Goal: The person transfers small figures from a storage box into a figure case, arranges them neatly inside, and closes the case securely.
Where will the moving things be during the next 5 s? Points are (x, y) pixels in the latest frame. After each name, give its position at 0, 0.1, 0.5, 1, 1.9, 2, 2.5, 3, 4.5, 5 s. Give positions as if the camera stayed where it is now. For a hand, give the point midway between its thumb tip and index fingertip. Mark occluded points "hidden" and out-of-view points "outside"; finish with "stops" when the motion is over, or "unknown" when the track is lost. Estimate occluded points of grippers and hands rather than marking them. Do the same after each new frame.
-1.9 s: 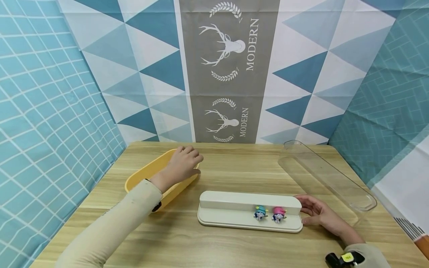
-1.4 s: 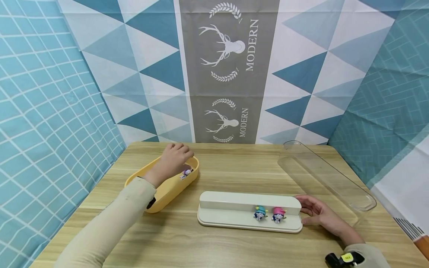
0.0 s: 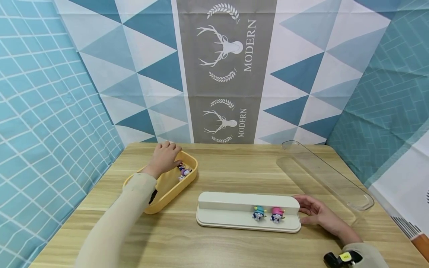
small figure with black and red hat: (181, 166) (181, 166) (181, 166) (181, 166) (181, 165) (181, 165) (181, 163) (180, 164) (174, 153) (178, 148)
left hand: (176, 157) (176, 158) (176, 163) (176, 163) (176, 168) (176, 167) (176, 167) (177, 167) (172, 155) (175, 150)

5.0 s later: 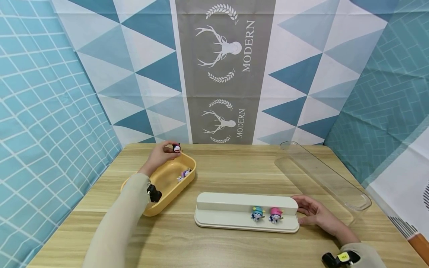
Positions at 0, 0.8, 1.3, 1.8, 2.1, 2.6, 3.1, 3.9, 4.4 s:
small figure with black and red hat: (177, 148) (193, 150) (203, 157) (213, 162) (216, 166) (223, 172) (228, 181) (236, 194) (240, 200)
left hand: (174, 150) (191, 153) (202, 159) (211, 166) (214, 169) (221, 176) (227, 185) (236, 199) (239, 206)

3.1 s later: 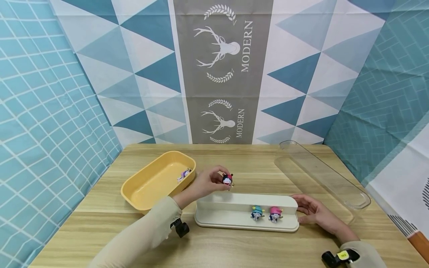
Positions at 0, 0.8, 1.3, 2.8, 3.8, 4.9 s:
small figure with black and red hat: (227, 180) (235, 193) (239, 200) (242, 214) stops
left hand: (226, 184) (235, 198) (238, 205) (243, 219) (240, 215) (233, 209)

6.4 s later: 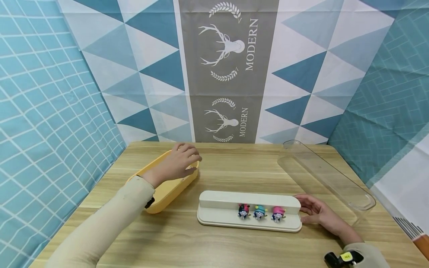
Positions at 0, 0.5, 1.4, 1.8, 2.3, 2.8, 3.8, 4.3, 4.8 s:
small figure with purple hat: (189, 171) (189, 171) (189, 171) (188, 169) (187, 169) (188, 165) (183, 157) (182, 153) (181, 148)
left hand: (194, 166) (184, 163) (185, 171) (183, 171) (181, 172) (183, 169) (176, 161) (176, 155) (173, 149)

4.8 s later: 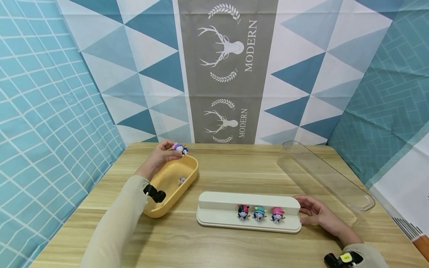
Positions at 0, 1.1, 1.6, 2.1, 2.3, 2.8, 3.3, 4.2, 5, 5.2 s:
small figure with purple hat: (180, 149) (190, 148) (199, 154) (207, 165) (211, 170) (218, 182) (223, 196) (229, 213) stops
left hand: (173, 150) (184, 149) (193, 156) (202, 167) (205, 172) (213, 185) (218, 199) (227, 216) (227, 215) (226, 213)

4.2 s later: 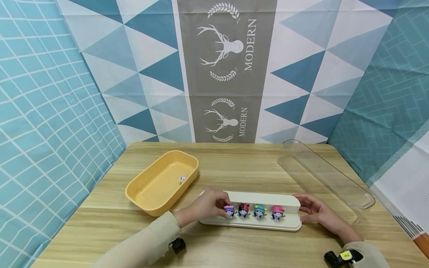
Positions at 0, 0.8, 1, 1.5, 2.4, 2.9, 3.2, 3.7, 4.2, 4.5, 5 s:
left hand: (227, 215) (227, 214) (227, 212) (225, 209) (209, 188) (188, 169) (183, 166) (180, 171) (180, 181) stops

